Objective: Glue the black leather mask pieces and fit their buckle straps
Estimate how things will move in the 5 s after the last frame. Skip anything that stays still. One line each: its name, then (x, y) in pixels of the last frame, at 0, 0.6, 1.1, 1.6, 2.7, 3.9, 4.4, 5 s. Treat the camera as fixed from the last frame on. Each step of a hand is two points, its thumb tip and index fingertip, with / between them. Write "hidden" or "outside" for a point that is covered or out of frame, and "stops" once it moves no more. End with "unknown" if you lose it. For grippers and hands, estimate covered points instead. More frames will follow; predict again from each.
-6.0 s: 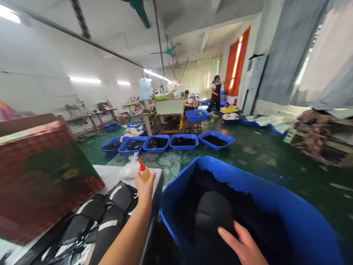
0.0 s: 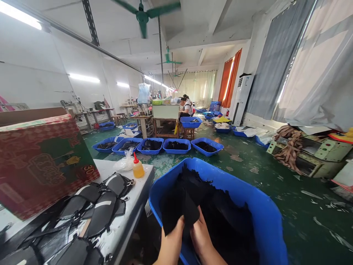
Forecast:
stack of black leather mask pieces: (179, 208) (184, 214) (187, 220) (184, 222) (180, 224) (214, 264) (184, 248) (179, 226)
right hand: (189, 208)/(186, 200) (184, 223)/(181, 206) (186, 218)/(186, 209) (192, 217)/(196, 219) (186, 224)/(182, 222) (208, 247)/(207, 241) (203, 225)/(193, 227) (186, 215)/(186, 207)

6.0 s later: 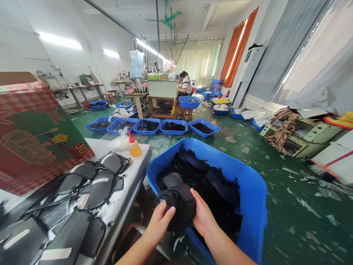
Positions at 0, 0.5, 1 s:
stack of black leather mask pieces: (178, 208) (178, 210) (179, 223)
left hand: (176, 206)/(179, 205) (182, 212)/(179, 210) (179, 215)/(180, 212)
right hand: (190, 188)/(184, 189) (189, 192)/(187, 194) (194, 202)/(189, 202)

